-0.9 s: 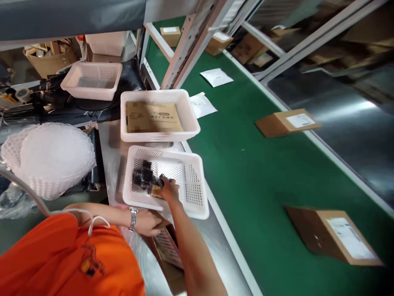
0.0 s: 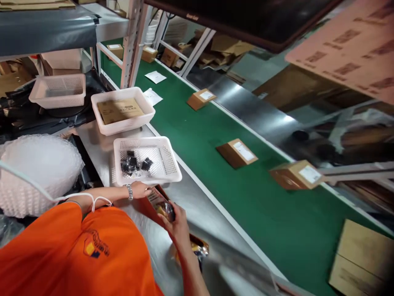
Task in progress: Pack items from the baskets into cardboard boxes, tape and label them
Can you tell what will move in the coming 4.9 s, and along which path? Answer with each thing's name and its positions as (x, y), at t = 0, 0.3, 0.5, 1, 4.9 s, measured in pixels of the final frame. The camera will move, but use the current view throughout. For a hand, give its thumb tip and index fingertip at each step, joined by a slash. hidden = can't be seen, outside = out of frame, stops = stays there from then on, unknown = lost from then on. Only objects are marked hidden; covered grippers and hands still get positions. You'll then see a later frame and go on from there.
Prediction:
small cardboard box: (159, 206) (157, 206) (158, 209) (160, 212) (161, 218)
bunch of black and yellow packets: (167, 211) (162, 208) (160, 207) (162, 209) hidden
bunch of black packets: (129, 164) (129, 164) (129, 164) (129, 164) (156, 217)
right hand: (162, 211)/(169, 202) (164, 215)/(165, 205) (168, 208)/(162, 202) (148, 171)/(150, 162) (158, 214)/(153, 214)

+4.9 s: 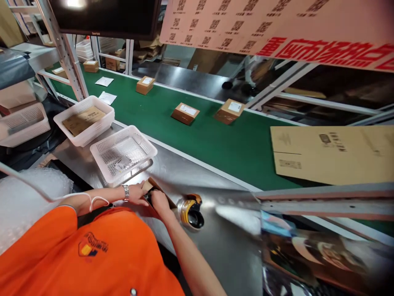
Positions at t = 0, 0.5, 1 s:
right hand: (153, 195)/(150, 198) (171, 210)/(176, 205) (160, 199)/(163, 199)

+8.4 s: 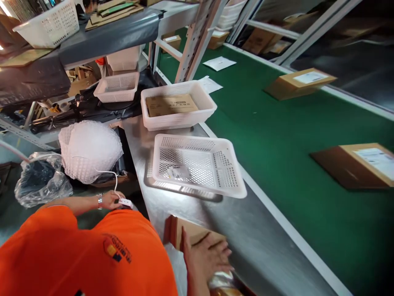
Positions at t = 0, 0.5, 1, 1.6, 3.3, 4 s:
small cardboard box: (194, 238) (193, 238) (193, 232) (200, 227) stops
shipping label: (179, 173) (179, 173) (179, 173) (176, 171) (181, 203) (189, 206)
small white corded device: (126, 202) (142, 183) (147, 180) (148, 176) stops
left hand: (123, 206)/(119, 204) (135, 181)/(132, 183) (144, 170)/(139, 172) (157, 198)/(154, 196) unknown
right hand: (185, 229)/(216, 231) (187, 230)/(215, 231) (195, 223)/(216, 231) (188, 171)/(183, 164) (175, 212)/(173, 216) (185, 223)/(179, 223)

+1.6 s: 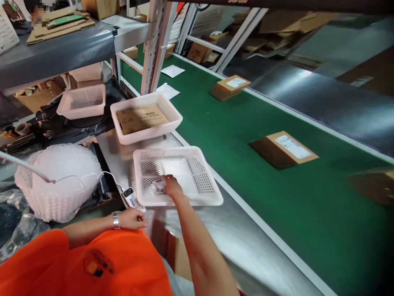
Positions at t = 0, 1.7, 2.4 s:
shipping label: (158, 186) (170, 229) (178, 231)
right hand: (169, 184)/(163, 176) (166, 243)/(165, 244) (180, 259)/(173, 254)

